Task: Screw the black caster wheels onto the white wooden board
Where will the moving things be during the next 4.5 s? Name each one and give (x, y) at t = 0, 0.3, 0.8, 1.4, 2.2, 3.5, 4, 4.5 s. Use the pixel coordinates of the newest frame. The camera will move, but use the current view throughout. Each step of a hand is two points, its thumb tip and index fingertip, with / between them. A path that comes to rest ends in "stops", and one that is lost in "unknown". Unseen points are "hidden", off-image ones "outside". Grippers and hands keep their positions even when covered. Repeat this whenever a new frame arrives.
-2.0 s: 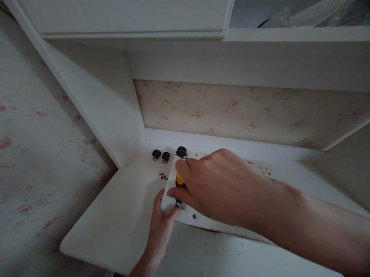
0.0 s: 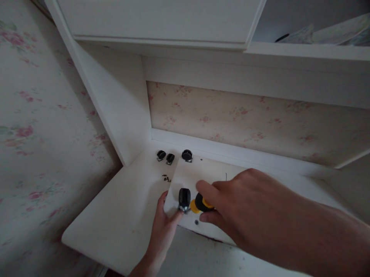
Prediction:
yellow and black screwdriver: (201, 202) (201, 205) (199, 203) (204, 193) (212, 190) (212, 202) (216, 206) (219, 200)
black caster wheel: (184, 199) (184, 199) (183, 199) (186, 196) (191, 194) (192, 197) stops
right hand: (201, 210)/(210, 204) (203, 211)/(207, 204) (203, 215)/(201, 203) (199, 203)/(207, 191) (206, 195)/(218, 186) (208, 214)/(221, 198) (213, 217)/(220, 201) (213, 208)/(226, 199)

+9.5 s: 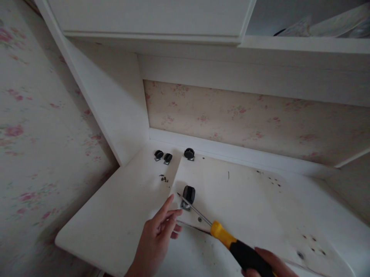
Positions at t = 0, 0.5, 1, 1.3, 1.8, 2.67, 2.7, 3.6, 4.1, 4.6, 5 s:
yellow and black screwdriver: hidden hidden (226, 217) (224, 213) (222, 211) (187, 176) (185, 175) (186, 175) (193, 179) (189, 178) (192, 182)
left hand: (174, 213)/(172, 198) (170, 205)/(166, 196) (172, 206)/(166, 193) (173, 207)/(166, 194) (172, 207)/(167, 195) (182, 197)/(175, 185) (183, 195)/(176, 185) (188, 187)/(188, 175) (192, 191)/(189, 172) (192, 191)/(192, 174) (195, 194)/(197, 177)

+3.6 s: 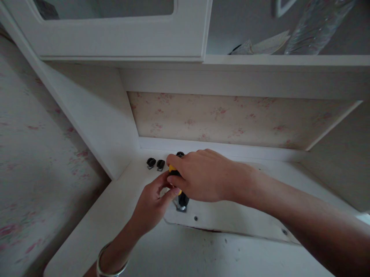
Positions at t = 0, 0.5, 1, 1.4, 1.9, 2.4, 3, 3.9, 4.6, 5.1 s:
yellow and black screwdriver: (175, 178) (182, 180) (179, 179) (181, 183) (183, 185) (178, 182) (182, 186) (178, 183) stops
left hand: (179, 188)/(179, 177) (184, 192)/(179, 175) (183, 191)/(182, 175) (186, 194)/(186, 177) (186, 195)/(184, 184) (184, 195)/(182, 193) (185, 197)/(184, 194) (184, 198)/(181, 200) (182, 198)/(178, 202) (177, 197)/(175, 194)
right hand: (169, 176)/(175, 169) (170, 176)/(187, 170) (172, 179)/(181, 172) (174, 179)/(185, 173) (171, 175)/(191, 174) (169, 185)/(181, 175) (167, 179)/(189, 173) (162, 181)/(185, 175) (167, 187)/(181, 176) (165, 187)/(177, 176)

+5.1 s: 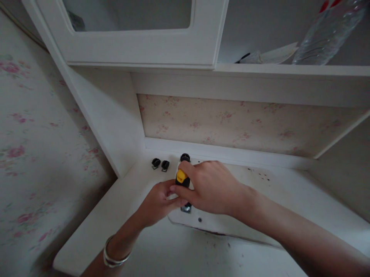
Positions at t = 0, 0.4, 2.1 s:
yellow and black screwdriver: (183, 183) (187, 182) (202, 181)
left hand: (184, 197)/(182, 193) (150, 183)/(151, 182) unknown
right hand: (175, 185)/(185, 175) (179, 184)/(190, 174) (198, 175)/(211, 176)

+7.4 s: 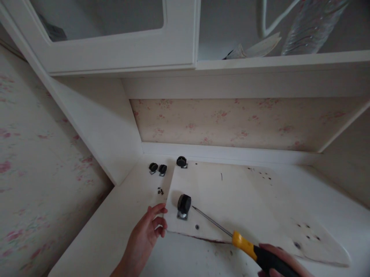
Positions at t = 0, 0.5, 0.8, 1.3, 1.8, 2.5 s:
yellow and black screwdriver: hidden hidden (255, 214) (219, 188) (215, 188) (211, 185)
small dark screw: hidden hidden (199, 221) (187, 210) stops
left hand: (154, 208)/(164, 207) (154, 210)/(164, 208) (155, 213)/(167, 211) (157, 216)/(165, 215) (156, 217)/(164, 216) (155, 213)/(162, 213)

